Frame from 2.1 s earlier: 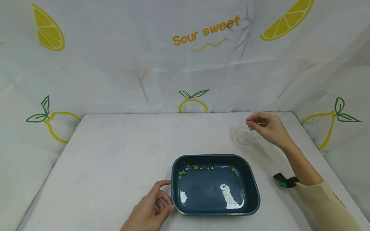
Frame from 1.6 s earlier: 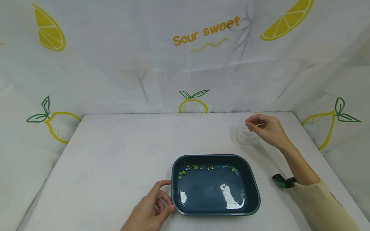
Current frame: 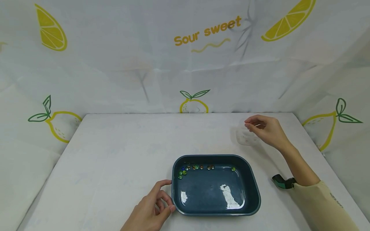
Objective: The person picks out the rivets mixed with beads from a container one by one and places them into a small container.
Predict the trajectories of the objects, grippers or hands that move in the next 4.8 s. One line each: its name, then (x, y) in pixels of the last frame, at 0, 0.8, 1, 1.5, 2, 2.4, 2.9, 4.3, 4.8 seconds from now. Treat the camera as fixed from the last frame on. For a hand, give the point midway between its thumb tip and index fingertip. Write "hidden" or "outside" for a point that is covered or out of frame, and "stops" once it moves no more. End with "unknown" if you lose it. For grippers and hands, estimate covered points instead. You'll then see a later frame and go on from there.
right hand: (251, 125) (245, 126) (244, 127) (238, 130) (231, 136) (223, 144) (212, 152) (198, 168) (199, 172)

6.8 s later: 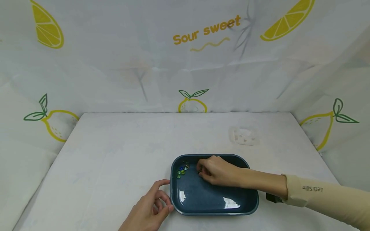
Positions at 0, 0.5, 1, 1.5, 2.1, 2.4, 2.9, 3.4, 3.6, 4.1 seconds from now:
small metal rivet: (199, 172) (201, 173) (202, 176) (202, 179) (202, 176) (203, 173) (204, 165) (208, 159) (209, 157) (215, 149)
right hand: (203, 173) (205, 175) (206, 179) (207, 180) (207, 178) (208, 174) (209, 167) (214, 160) (215, 158) (221, 151)

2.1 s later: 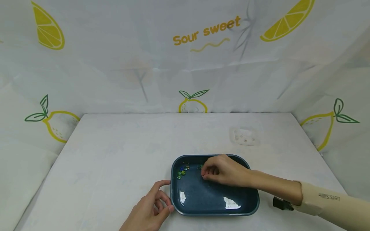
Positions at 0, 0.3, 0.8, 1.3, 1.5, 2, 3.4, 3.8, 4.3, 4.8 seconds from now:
small metal rivet: (202, 176) (203, 173) (204, 165) (208, 159) (210, 157) (215, 150) (237, 128) (243, 124) stops
right hand: (208, 178) (209, 175) (210, 168) (214, 161) (216, 159) (222, 151) (243, 130) (249, 125) stops

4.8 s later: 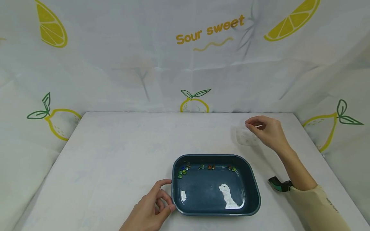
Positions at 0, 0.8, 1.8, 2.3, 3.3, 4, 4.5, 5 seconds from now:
right hand: (252, 125) (251, 127) (251, 126) (250, 125) (241, 129) (230, 136) (220, 143) (211, 151)

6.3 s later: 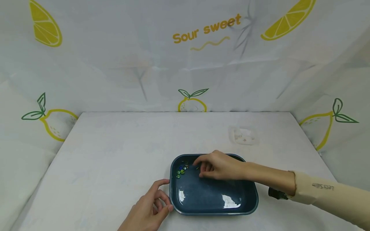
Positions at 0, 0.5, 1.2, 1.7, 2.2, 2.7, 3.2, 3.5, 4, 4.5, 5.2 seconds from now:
small metal rivet: (197, 168) (197, 168) (198, 172) (199, 175) (201, 178) (201, 179) (202, 179) (202, 179) (201, 178) (203, 170) (204, 166)
right hand: (201, 172) (201, 172) (202, 176) (203, 177) (206, 179) (206, 180) (208, 180) (208, 180) (206, 180) (207, 173) (208, 169)

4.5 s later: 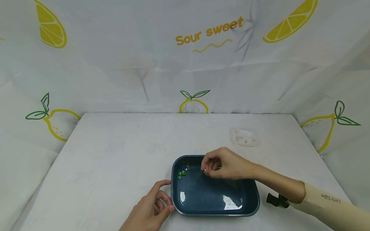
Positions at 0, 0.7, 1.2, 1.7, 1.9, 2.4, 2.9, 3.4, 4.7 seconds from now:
small metal rivet: (205, 171) (205, 167) (209, 161) (216, 151) (220, 147) (228, 136) (238, 128) (243, 124) (247, 126)
right hand: (208, 174) (209, 170) (213, 164) (221, 155) (225, 150) (233, 140) (243, 130) (249, 126) (252, 126)

